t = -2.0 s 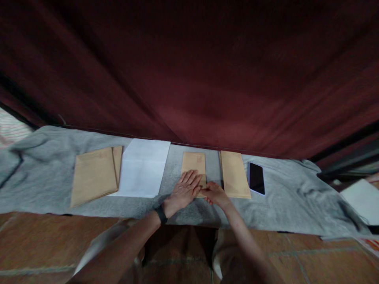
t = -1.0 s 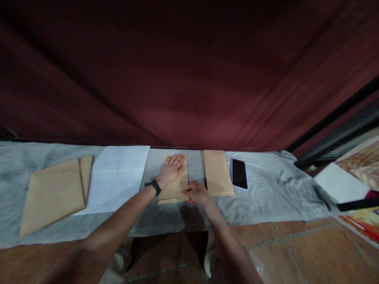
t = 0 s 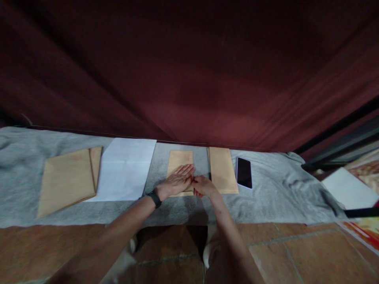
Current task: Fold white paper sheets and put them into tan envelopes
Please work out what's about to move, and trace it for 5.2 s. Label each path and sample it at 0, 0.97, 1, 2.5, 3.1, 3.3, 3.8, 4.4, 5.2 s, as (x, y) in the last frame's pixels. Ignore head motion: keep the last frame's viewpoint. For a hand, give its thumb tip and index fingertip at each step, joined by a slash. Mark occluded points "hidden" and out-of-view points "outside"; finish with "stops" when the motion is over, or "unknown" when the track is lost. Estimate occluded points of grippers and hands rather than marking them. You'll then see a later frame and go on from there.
small tan envelope: (180, 170) (180, 170) (180, 170) (181, 171) (181, 172) (181, 172) (177, 168) (182, 151) (209, 148)
left hand: (190, 178)/(194, 171) (188, 192)/(191, 177) (188, 192)/(191, 177) (183, 192)/(187, 179) (179, 191)/(178, 176) (176, 192)/(177, 175) (174, 183)/(165, 160) (182, 176)/(178, 163) (186, 170)/(187, 165)
right hand: (192, 185)/(191, 192) (190, 193)/(194, 197) (190, 194)/(194, 198) (189, 191)/(195, 196) (192, 191)/(193, 195) (191, 192)/(191, 194) (187, 184)/(193, 181) (196, 174)/(198, 172) (217, 172)/(214, 168)

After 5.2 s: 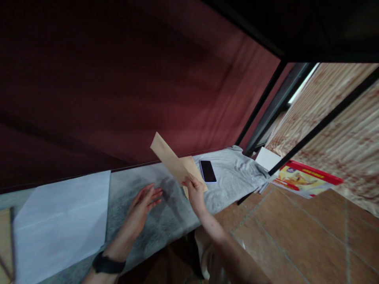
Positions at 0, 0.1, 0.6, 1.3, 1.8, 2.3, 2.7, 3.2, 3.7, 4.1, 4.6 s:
small tan envelope: (172, 162) (169, 162) (137, 178) (193, 165) (191, 176) stops
left hand: (155, 189)/(155, 185) (151, 185)/(156, 184) (145, 192)/(141, 185) (184, 191)/(183, 189) (189, 192)/(189, 188) (188, 200)/(190, 186) (187, 198)/(191, 187) (189, 199)/(194, 191) (188, 204)/(194, 196) stops
right hand: (185, 180)/(181, 178) (182, 185)/(178, 176) (174, 191)/(174, 178) (204, 179)/(208, 180) (204, 184)/(207, 183) (205, 186)/(206, 184) (205, 187)/(205, 186) (206, 188)/(206, 187) (207, 188)/(208, 186) (208, 188)/(209, 186) (206, 184)/(206, 183)

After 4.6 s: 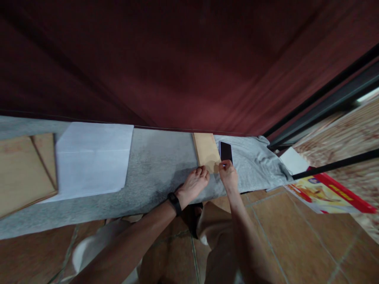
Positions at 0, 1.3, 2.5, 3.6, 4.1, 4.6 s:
white paper sheet: (95, 159) hidden (161, 163) stops
right hand: (222, 165)/(222, 164) (177, 160)/(173, 160) unknown

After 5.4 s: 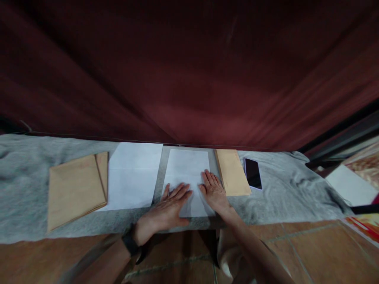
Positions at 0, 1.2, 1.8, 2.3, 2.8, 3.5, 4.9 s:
white paper sheet: (187, 180) (187, 181) (187, 181) (188, 180) (189, 179) (188, 174) (188, 171)
left hand: (186, 215)/(191, 191) (155, 177)/(151, 173) (178, 215)/(191, 200) (179, 203)/(183, 206) (169, 200)/(167, 204) (170, 176)/(164, 182) (169, 173)/(167, 178)
right hand: (201, 186)/(202, 174) (201, 186)/(202, 174) (202, 186)/(202, 174) (216, 200)/(202, 192) (210, 195)/(215, 208) (209, 179)/(209, 183) (208, 171)/(210, 174)

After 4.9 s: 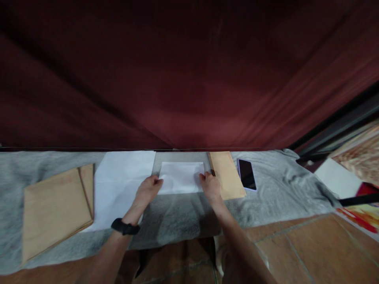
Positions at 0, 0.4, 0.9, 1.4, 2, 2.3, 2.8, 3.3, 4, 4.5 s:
left hand: (161, 181)/(159, 187) (161, 182)/(160, 188) (161, 182)/(161, 186) (162, 181)/(160, 183) (161, 180)/(160, 183) (161, 181)/(159, 182) (184, 185)/(184, 173) (176, 183)/(172, 172) (177, 185)/(179, 174) (178, 186)/(179, 174)
right hand: (202, 176)/(204, 178) (202, 176)/(205, 178) (203, 174)/(207, 176) (203, 174)/(206, 173) (183, 182)/(185, 171) (183, 182)/(185, 172) (188, 183)/(185, 173) (194, 180)/(199, 170) (182, 182)/(182, 172) (194, 179)/(195, 169)

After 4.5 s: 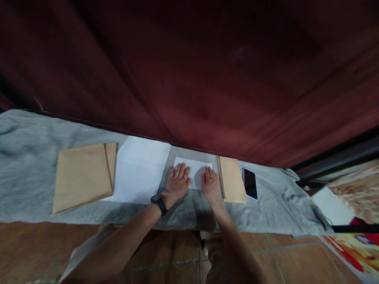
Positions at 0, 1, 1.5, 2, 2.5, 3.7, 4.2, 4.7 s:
white paper sheet: (193, 174) (191, 174) (192, 174) (191, 174) (193, 164) (192, 177) stops
left hand: (189, 179)/(190, 169) (177, 169)/(177, 159) (177, 170)/(174, 158) (175, 172)/(175, 165) unknown
right hand: (203, 176)/(205, 168) (202, 172)/(207, 165) (190, 176)/(194, 166) (202, 177)/(207, 168) (192, 186)/(193, 169) (187, 186)/(189, 173) (173, 205)/(175, 191) (196, 186)/(188, 182)

